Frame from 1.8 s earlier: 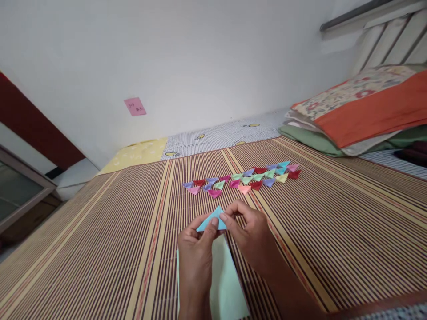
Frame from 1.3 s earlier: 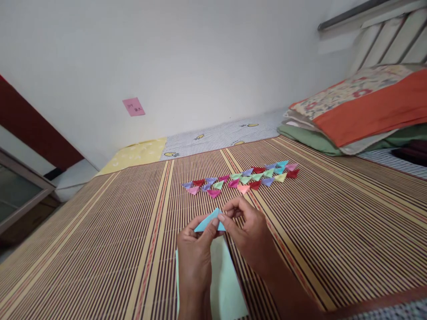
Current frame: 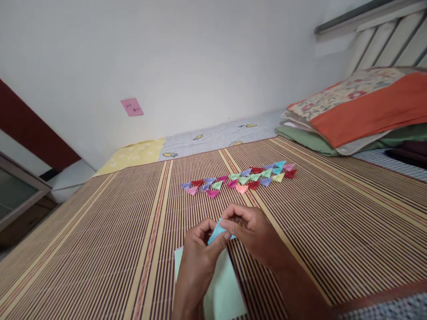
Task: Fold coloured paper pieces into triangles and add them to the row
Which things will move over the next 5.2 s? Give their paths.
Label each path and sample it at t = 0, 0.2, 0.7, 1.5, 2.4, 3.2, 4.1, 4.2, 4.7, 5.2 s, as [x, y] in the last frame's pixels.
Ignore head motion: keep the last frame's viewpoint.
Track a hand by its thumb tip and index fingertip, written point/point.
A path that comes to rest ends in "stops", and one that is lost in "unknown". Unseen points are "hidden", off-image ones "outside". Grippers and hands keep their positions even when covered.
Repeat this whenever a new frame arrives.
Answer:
light blue folded paper: [220, 230] [213, 219] [213, 216] [216, 217] [224, 223] [211, 216] [229, 218] [230, 219] [234, 226] [212, 215]
left hand: [230, 229]/[226, 238] [220, 221]/[216, 230] [219, 218]/[216, 220] [219, 217]/[219, 218] [218, 218]/[217, 230] [209, 215]/[206, 220] [220, 215]/[222, 225] [221, 215]/[222, 227] [227, 219]/[227, 231] [207, 214]/[208, 226]
right hand: [222, 220]/[222, 224] [217, 220]/[220, 215] [219, 213]/[222, 220] [228, 208]/[228, 217] [223, 217]/[235, 226] [219, 236]/[227, 239] [233, 205]/[237, 215] [233, 204]/[237, 214] [232, 201]/[236, 215] [217, 229]/[226, 240]

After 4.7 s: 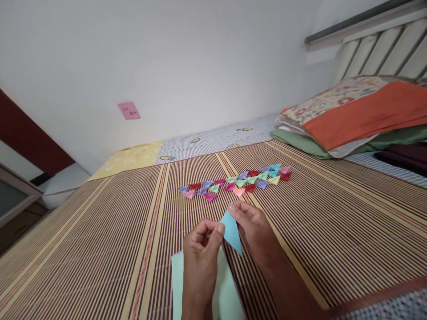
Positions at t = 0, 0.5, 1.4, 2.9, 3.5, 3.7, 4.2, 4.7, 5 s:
light blue folded paper: [231, 230] [210, 219] [215, 226] [222, 228] [221, 228] [217, 227] stops
left hand: [224, 223]/[225, 236] [205, 218]/[205, 230] [206, 217]/[211, 226] [216, 215]/[221, 217] [220, 218]/[218, 221] [214, 217]/[213, 217] [213, 215]/[215, 211] [211, 218]/[211, 219] [212, 218]/[208, 221]
right hand: [229, 205]/[233, 219] [214, 233]/[224, 244] [220, 224]/[220, 227] [221, 219]/[211, 218] [219, 217]/[213, 217] [224, 217]/[214, 213] [222, 214]/[219, 221] [218, 217]/[220, 224] [220, 215]/[219, 225]

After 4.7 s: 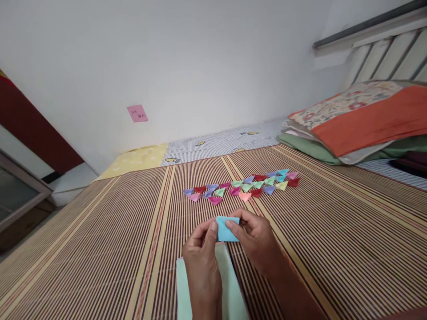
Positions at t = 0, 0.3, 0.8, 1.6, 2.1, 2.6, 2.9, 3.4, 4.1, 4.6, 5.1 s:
light blue folded paper: [227, 228] [226, 229] [226, 231] [224, 231] [224, 235] [214, 230] [213, 231] [226, 229] [226, 231] [232, 234] [224, 228]
left hand: [218, 222]/[217, 222] [219, 222]/[214, 225] [219, 222]/[209, 221] [215, 223]/[213, 229] [215, 224]/[212, 231] [207, 221]/[204, 229] [205, 221]/[202, 228] [219, 223]/[219, 224] [223, 224]/[221, 225] [228, 237]/[229, 229] [222, 234]/[221, 225]
right hand: [225, 221]/[227, 228] [227, 219]/[226, 229] [226, 220]/[226, 232] [221, 229]/[232, 239] [226, 223]/[236, 240] [220, 236]/[228, 248] [221, 235]/[227, 248] [221, 224]/[226, 233] [226, 217]/[223, 224] [228, 216]/[228, 223] [235, 231]/[230, 221]

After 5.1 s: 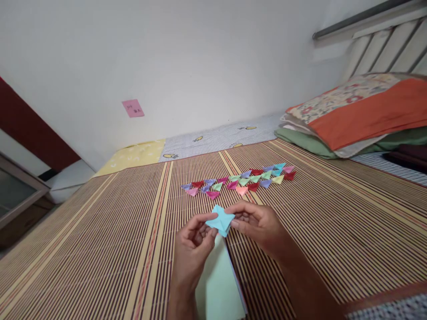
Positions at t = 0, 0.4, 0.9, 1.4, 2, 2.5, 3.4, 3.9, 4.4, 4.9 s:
light blue folded paper: [221, 220] [223, 223] [224, 220] [223, 220] [225, 220] [223, 224] [227, 231] [229, 228] [231, 233] [222, 225]
left hand: [218, 226]/[217, 218] [220, 225]/[220, 222] [218, 217]/[216, 216] [215, 216]/[214, 217] [217, 217]/[216, 208] [216, 215]/[213, 212] [221, 217]/[218, 216] [225, 221]/[227, 231] [229, 225]/[223, 231] [220, 220]/[214, 226]
right hand: [231, 223]/[226, 214] [229, 218]/[226, 219] [229, 213]/[230, 218] [227, 212]/[232, 221] [228, 212]/[232, 220] [227, 212]/[229, 222] [227, 213]/[226, 220] [230, 210]/[232, 220] [231, 214]/[228, 226] [226, 219]/[226, 225]

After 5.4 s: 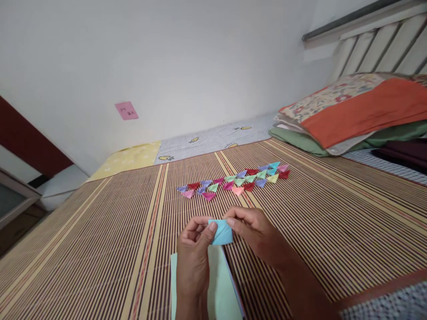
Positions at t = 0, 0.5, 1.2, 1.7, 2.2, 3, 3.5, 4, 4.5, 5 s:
light blue folded paper: [222, 232] [223, 221] [218, 213] [224, 213] [229, 216] [213, 216] [204, 225] [212, 231] [217, 235] [212, 235]
left hand: [216, 223]/[212, 225] [216, 221]/[213, 229] [211, 219]/[208, 226] [219, 220]/[217, 228] [225, 223]/[223, 229] [212, 218]/[207, 210] [201, 217]/[204, 222] [209, 221]/[210, 225] [217, 225]/[218, 230] [209, 222]/[210, 230]
right hand: [227, 218]/[229, 233] [225, 211]/[226, 213] [215, 215]/[213, 216] [220, 209]/[221, 210] [223, 210]/[226, 218] [226, 217]/[216, 218] [220, 225]/[204, 222] [218, 221]/[217, 226] [220, 222]/[221, 229] [221, 224]/[211, 219]

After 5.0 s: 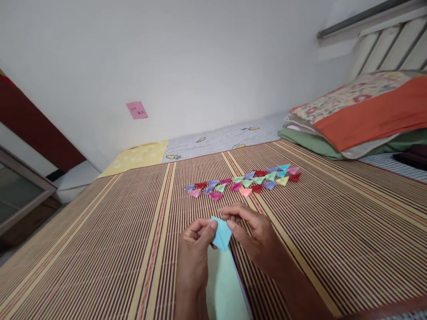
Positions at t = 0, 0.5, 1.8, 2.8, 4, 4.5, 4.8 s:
light blue folded paper: [222, 234] [212, 225] [221, 233] [223, 238] [217, 226] [220, 226] [222, 226]
left hand: [218, 221]/[218, 229] [214, 221]/[211, 227] [220, 230]/[224, 238] [224, 234]/[226, 236] [211, 221]/[214, 220] [217, 224]/[219, 223] [218, 223]/[219, 228]
right hand: [231, 223]/[220, 218] [219, 231]/[214, 240] [224, 234]/[228, 242] [223, 232]/[222, 230] [225, 227]/[230, 234] [227, 225]/[230, 233] [225, 225]/[227, 229]

